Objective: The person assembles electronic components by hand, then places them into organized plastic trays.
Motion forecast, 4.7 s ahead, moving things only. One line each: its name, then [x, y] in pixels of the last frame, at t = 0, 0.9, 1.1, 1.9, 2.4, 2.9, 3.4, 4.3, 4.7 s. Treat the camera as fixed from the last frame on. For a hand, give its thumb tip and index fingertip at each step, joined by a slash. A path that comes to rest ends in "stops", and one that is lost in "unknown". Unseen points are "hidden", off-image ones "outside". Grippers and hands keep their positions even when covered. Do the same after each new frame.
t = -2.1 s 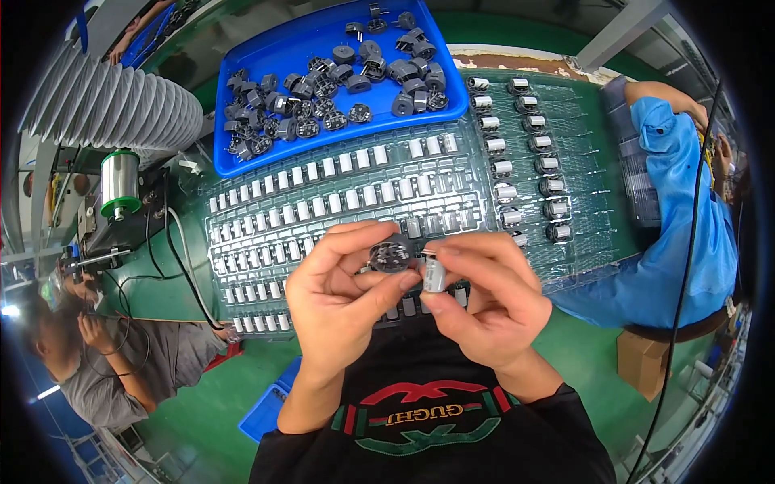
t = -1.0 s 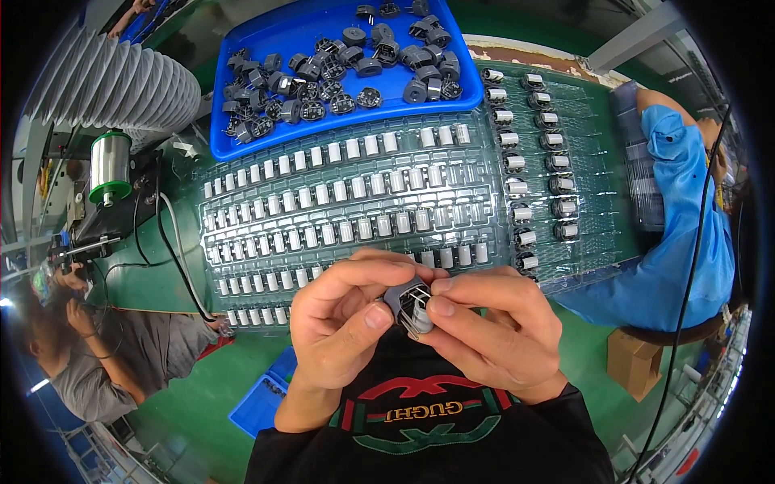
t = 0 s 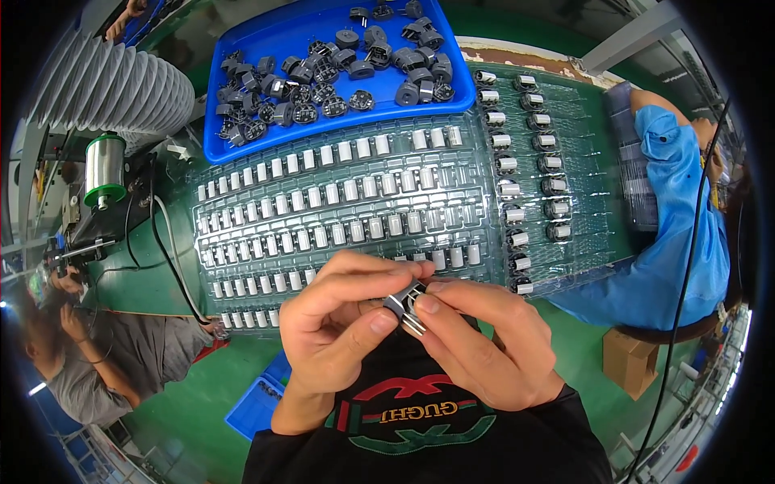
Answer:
gray round pronged base: [404, 301] [571, 246] [558, 257] stops
silver cylindrical capacitor: [420, 310] [578, 253] [563, 260] stops
gray round pronged base: [361, 100] [361, 100] [361, 100] [361, 100] [371, 97] [343, 80] [407, 208] [355, 277] [390, 287]
silver cylindrical capacitor: [414, 221] [414, 221] [414, 221] [414, 221] [423, 230] [433, 241] [446, 255] [430, 287] [432, 302]
left hand: [386, 316]/[399, 269] [490, 315]/[504, 265] [500, 313]/[509, 248] [353, 153]/[343, 102] [368, 104]/[365, 84] [360, 81]/[355, 75] [401, 237]/[391, 204] [337, 324]/[350, 238] [366, 328]/[379, 245]
right hand: [426, 324]/[430, 296] [568, 266]/[577, 245] [559, 263]/[567, 246] [561, 261]/[574, 248] [424, 237]/[420, 220] [414, 233]/[416, 224] [445, 262]/[455, 209] [426, 313]/[428, 260] [419, 314]/[448, 281]

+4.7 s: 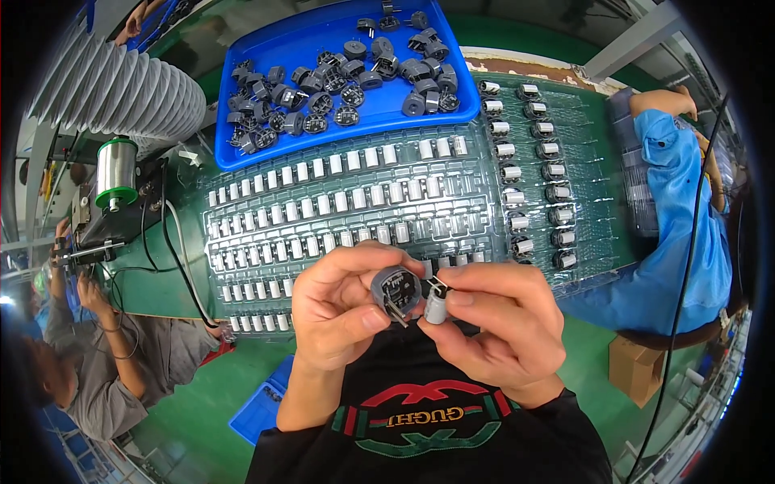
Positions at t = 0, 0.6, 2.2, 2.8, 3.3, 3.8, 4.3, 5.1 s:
gray round pronged base: [396, 289] [417, 314] [565, 283] stops
silver cylindrical capacitor: [436, 304] [431, 331] hidden [569, 283] stops
gray round pronged base: [352, 94] [352, 94] [352, 94] [352, 94] [352, 94] [345, 99] [338, 105] [407, 278]
silver cylindrical capacitor: [426, 267] [426, 267] [426, 267] [426, 267] hidden hidden hidden [436, 297]
left hand: [373, 328]/[386, 250] [393, 346]/[414, 271] [505, 313]/[511, 293] [382, 223]/[390, 203] [349, 100]/[337, 78] [353, 103]/[347, 76] [357, 117]/[351, 86] [385, 288]/[399, 249]
right hand: [424, 316]/[450, 283] [423, 337]/[441, 309] [571, 290]/[573, 279] [488, 290]/[490, 268] [424, 285]/[426, 272] [417, 290]/[419, 283] [416, 286]/[413, 273] [416, 320]/[442, 281]

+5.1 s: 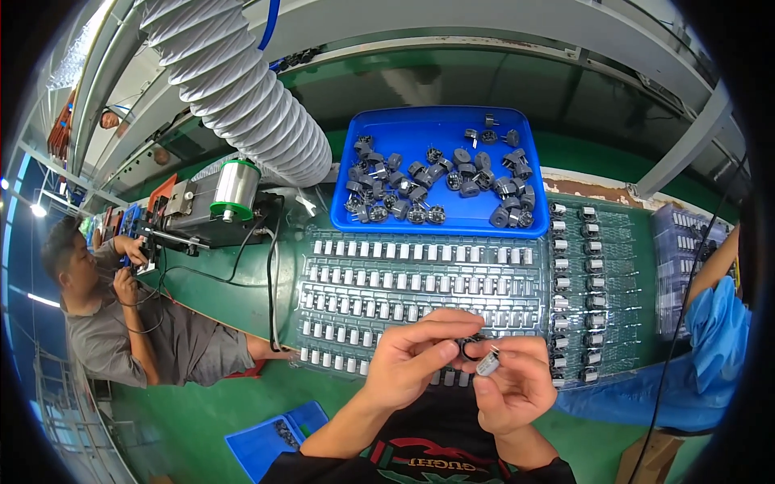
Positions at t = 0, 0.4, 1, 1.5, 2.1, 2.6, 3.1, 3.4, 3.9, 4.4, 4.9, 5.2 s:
gray round pronged base: [471, 346] [435, 328] [444, 355] [452, 362] [450, 362] [461, 355] stops
silver cylindrical capacitor: [488, 363] [464, 350] [459, 366] [459, 377] [458, 369] [467, 364] [467, 361] [466, 363] [464, 374] [465, 372] [468, 371] [474, 359]
left hand: [453, 351]/[470, 324] [405, 340]/[427, 303] [419, 372]/[432, 331] [425, 379]/[438, 344] [428, 383]/[438, 350] [435, 374]/[442, 339] [437, 375]/[441, 342] [436, 376]/[441, 343] [427, 372]/[442, 337] [434, 374]/[447, 342] [438, 377]/[447, 348] [446, 376]/[452, 345]
right hand: [470, 377]/[496, 352] [452, 368]/[477, 331] [450, 378]/[469, 350] [447, 389]/[467, 362] [456, 380]/[471, 359] [472, 373]/[482, 348] [475, 376]/[483, 348] [467, 372]/[480, 348] [463, 382]/[481, 359] [465, 380]/[482, 358] [474, 377]/[485, 354] [483, 370]/[492, 347]

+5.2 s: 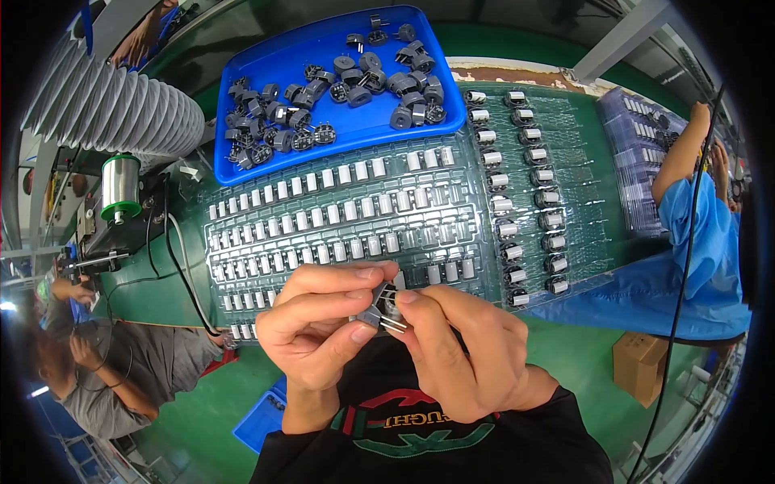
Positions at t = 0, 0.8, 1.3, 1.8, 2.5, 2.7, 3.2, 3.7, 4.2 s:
gray round pronged base: [373, 309] [375, 329] [373, 326] [391, 284] [399, 262] [399, 261] [443, 260] [500, 237] [553, 109]
silver cylindrical capacitor: [395, 307] [390, 336] [388, 334] [400, 283] [395, 272] [394, 271] [437, 272] hidden hidden
left hand: [365, 336]/[359, 296] [357, 350]/[360, 304] [363, 339]/[365, 298] [405, 306]/[387, 259] [398, 290]/[369, 240] [402, 289]/[373, 241] [431, 286]/[426, 236] [488, 249]/[499, 205] [505, 276]/[523, 237]
right hand: [412, 317]/[411, 289] [395, 341]/[405, 315] [388, 340]/[392, 314] [401, 293]/[403, 269] [412, 289]/[411, 233] [415, 287]/[411, 235] [446, 280]/[451, 243] [499, 251]/[502, 223] [560, 117]/[560, 110]

